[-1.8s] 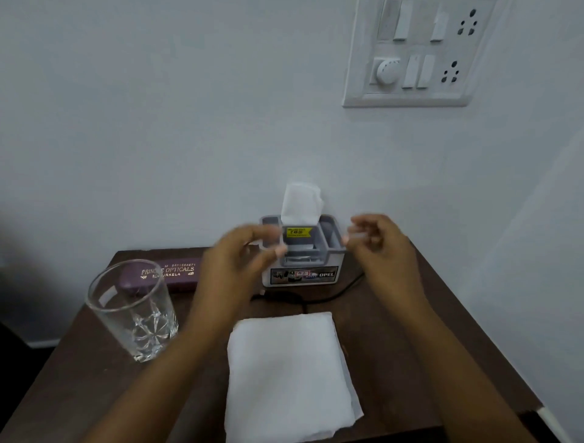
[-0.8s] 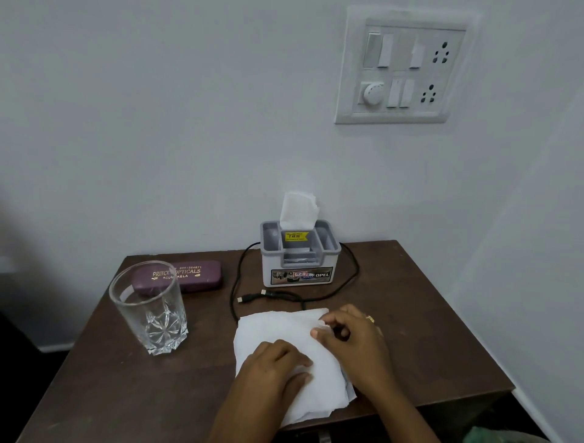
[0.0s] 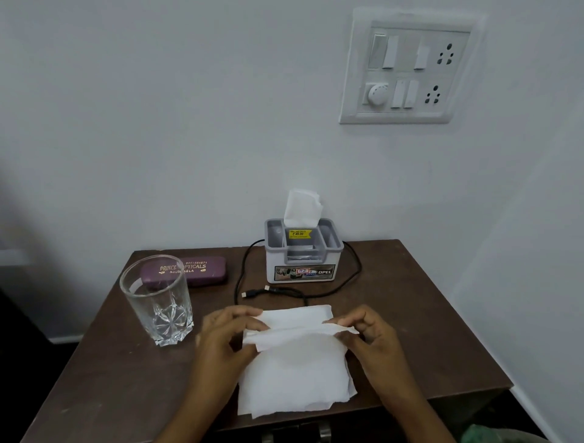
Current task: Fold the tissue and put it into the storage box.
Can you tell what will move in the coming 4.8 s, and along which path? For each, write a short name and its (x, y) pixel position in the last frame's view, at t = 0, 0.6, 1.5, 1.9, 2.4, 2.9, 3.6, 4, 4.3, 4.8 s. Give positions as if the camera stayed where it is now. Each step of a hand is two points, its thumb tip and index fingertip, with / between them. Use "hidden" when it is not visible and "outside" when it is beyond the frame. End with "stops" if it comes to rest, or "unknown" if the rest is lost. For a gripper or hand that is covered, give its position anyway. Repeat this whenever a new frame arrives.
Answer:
white tissue: (297, 364) (299, 356) (288, 355) (289, 363) (295, 368) (298, 344) (289, 353) (288, 347) (288, 348) (279, 372)
left hand: (265, 344)/(271, 328) (256, 346)/(279, 331) (260, 316)/(270, 317) (271, 306)/(276, 315) (268, 339)/(278, 321) (272, 308)/(266, 324) (274, 314)/(271, 322) (258, 316)/(269, 324) (257, 313)/(266, 324) (269, 313)/(274, 318)
right hand: (335, 331)/(337, 328) (331, 328)/(323, 324) (331, 331)/(322, 328) (336, 340)/(325, 346) (339, 343)/(330, 350) (327, 314)/(317, 315) (311, 332)/(302, 332) (293, 326)/(289, 318) (294, 331)/(287, 332) (293, 323)/(290, 327)

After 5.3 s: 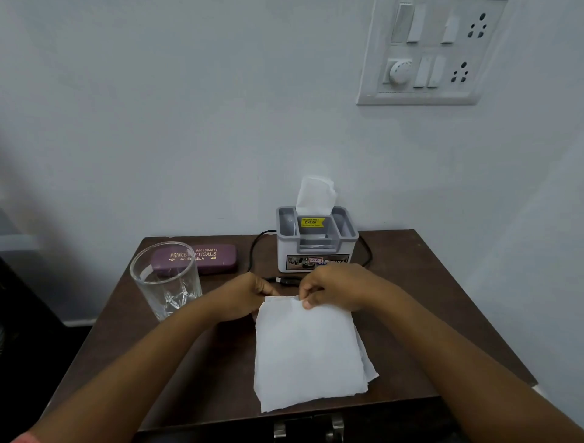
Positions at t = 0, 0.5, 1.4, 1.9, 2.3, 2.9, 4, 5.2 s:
white tissue: (308, 350) (308, 349) (320, 320) (331, 332) (329, 335) (351, 282) (313, 207) (317, 213)
left hand: (278, 301)/(286, 305) (284, 263)/(286, 302) (298, 325)/(302, 312) (280, 313)/(297, 323) (305, 291)/(314, 299) (328, 296)/(313, 266) (311, 201)/(299, 213) (306, 204)/(300, 206)
right hand: (302, 300)/(297, 299) (302, 301)/(296, 292) (342, 309)/(330, 299) (358, 317)/(352, 322) (360, 328)/(355, 338) (345, 292)/(347, 276) (315, 229)/(316, 199) (318, 211)/(320, 187)

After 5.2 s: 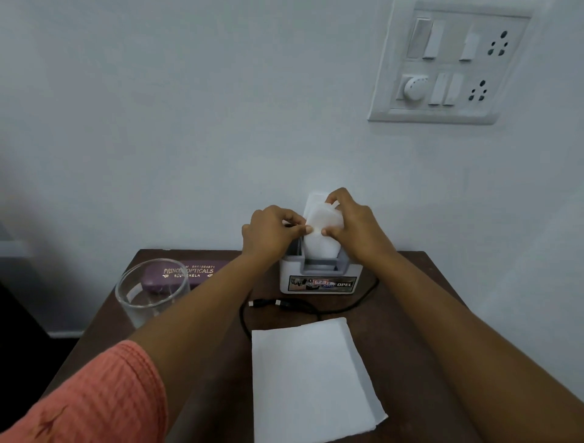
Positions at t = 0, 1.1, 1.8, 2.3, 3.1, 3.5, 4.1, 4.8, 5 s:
white tissue: (312, 381) (305, 382) (309, 383) (309, 381) (306, 381) (308, 385) (330, 371) (306, 396) (307, 395)
left hand: (311, 222)/(304, 223) (279, 379)/(282, 382) (266, 439)/(282, 391) (274, 431)/(275, 379) (269, 437)/(280, 388) (276, 373)/(290, 388) (320, 348)/(338, 345) (275, 396)/(277, 376) (280, 400)/(280, 360)
right hand: (323, 230)/(327, 204) (368, 411)/(364, 419) outside/(273, 434) (295, 437)/(294, 442) outside outside (432, 390)/(335, 390) (338, 402)/(327, 365) (339, 398)/(324, 369)

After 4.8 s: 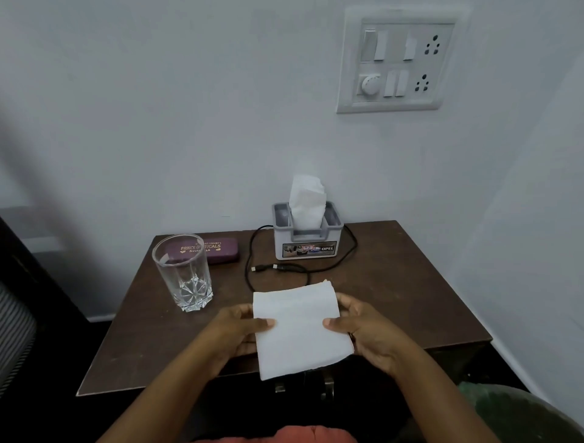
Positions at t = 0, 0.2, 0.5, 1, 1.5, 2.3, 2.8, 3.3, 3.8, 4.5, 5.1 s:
white tissue: (301, 329) (301, 328) (303, 322) (307, 318) (307, 315) (316, 324) (327, 302) (314, 188) (307, 207) (307, 212) (309, 215)
left hand: (277, 324)/(277, 315) (280, 324)/(279, 303) (283, 318)/(292, 319) (288, 322)/(291, 313) (275, 304)/(284, 299) (296, 305)/(302, 308) (312, 304)/(311, 301) (304, 192)/(304, 188) (300, 205)/(299, 204) (305, 218)/(298, 217) (305, 215)/(297, 210)
right hand: (323, 325)/(314, 302) (324, 323)/(313, 306) (324, 315)/(314, 306) (327, 316)/(320, 303) (333, 309)/(329, 311) (340, 312)/(334, 316) (326, 304)/(327, 290) (312, 213)/(316, 185) (309, 226)/(313, 212) (308, 225)/(308, 206) (309, 224)/(304, 195)

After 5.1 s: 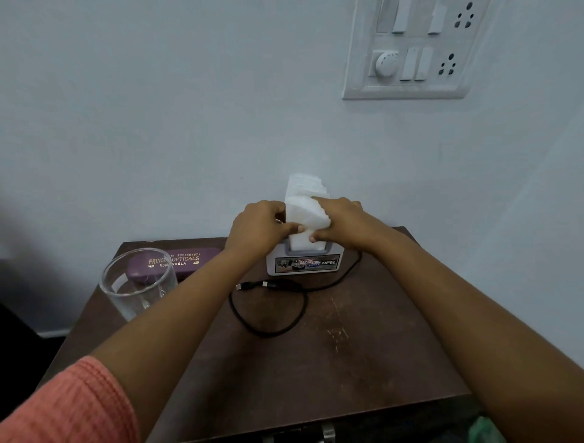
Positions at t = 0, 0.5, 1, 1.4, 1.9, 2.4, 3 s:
left hand: (302, 224)/(293, 216) (300, 227)/(290, 228) (299, 217)/(290, 218) (302, 215)/(297, 221) (290, 188)/(301, 191) (255, 212)/(267, 215) (249, 226)/(259, 240)
right hand: (307, 233)/(302, 198) (308, 231)/(307, 203) (311, 235)/(323, 208) (307, 231)/(319, 206) (307, 219)/(327, 194) (345, 213)/(343, 211) (357, 223)/(347, 227)

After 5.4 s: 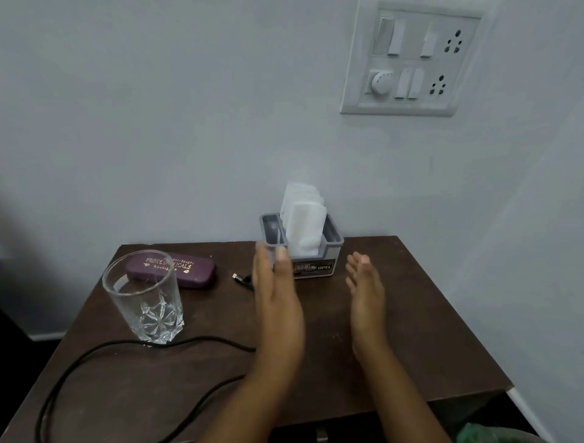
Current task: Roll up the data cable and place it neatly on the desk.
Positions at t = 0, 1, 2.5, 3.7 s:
purple glasses case: (172, 269) (172, 269) (364, 292) (365, 338)
left hand: (286, 250)/(266, 232) (267, 250)/(283, 245) (347, 322)/(337, 262) (187, 317)/(140, 266)
right hand: (361, 259)/(352, 250) (399, 275)/(394, 260) (395, 320)/(378, 262) (193, 337)/(204, 291)

